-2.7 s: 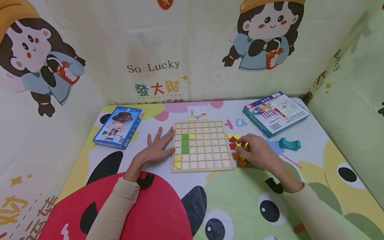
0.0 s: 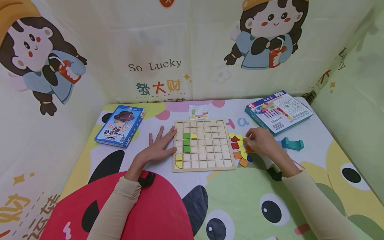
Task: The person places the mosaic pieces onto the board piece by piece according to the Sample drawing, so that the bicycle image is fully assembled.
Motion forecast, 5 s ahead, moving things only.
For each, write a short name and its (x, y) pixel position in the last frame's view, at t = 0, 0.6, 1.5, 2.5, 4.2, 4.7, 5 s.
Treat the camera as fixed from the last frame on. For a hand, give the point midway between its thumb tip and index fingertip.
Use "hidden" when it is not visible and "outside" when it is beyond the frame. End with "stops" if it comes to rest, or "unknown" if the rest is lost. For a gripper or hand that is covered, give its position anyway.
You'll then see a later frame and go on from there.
yellow quarter-circle mosaic piece: (246, 139) (248, 139) (246, 139) (242, 138) (213, 146) (208, 148) (203, 150)
right hand: (245, 140) (247, 140) (247, 141) (243, 141) (214, 149) (207, 150) (202, 153)

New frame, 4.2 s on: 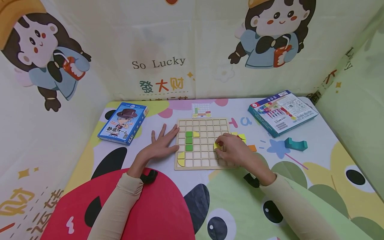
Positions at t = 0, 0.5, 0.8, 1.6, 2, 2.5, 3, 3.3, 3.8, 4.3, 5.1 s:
yellow quarter-circle mosaic piece: (216, 145) (210, 147) (206, 149) (198, 152) (193, 153) (190, 154) stops
right hand: (216, 148) (210, 149) (205, 152) (196, 155) (191, 157) (187, 157) (187, 157) (187, 158) (201, 155) (223, 145) (243, 136)

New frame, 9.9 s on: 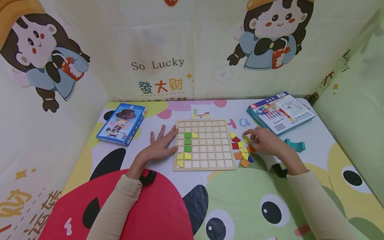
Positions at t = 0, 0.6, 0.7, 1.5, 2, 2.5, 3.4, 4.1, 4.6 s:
yellow quarter-circle mosaic piece: (246, 139) (246, 140) (246, 140) (246, 140) (245, 141) (237, 145) (218, 154) (201, 160) (191, 163)
right hand: (247, 141) (247, 143) (247, 143) (246, 144) (245, 144) (235, 148) (216, 158) (198, 165) (189, 168)

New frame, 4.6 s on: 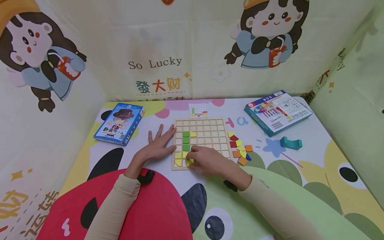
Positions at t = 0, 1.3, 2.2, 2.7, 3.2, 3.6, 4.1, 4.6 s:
right hand: (187, 167) (182, 166) (190, 162) (210, 154) (234, 149) (249, 149) (252, 151) (252, 151)

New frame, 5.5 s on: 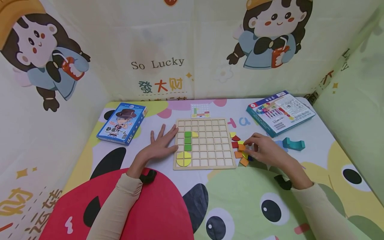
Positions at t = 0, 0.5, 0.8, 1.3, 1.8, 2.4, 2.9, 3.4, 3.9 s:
orange square mosaic piece: (242, 147) (231, 150) (225, 150) (217, 152) (210, 153) (202, 153) (198, 155) (195, 155) (195, 154)
right hand: (245, 151) (234, 153) (227, 154) (218, 155) (211, 157) (203, 157) (199, 158) stops

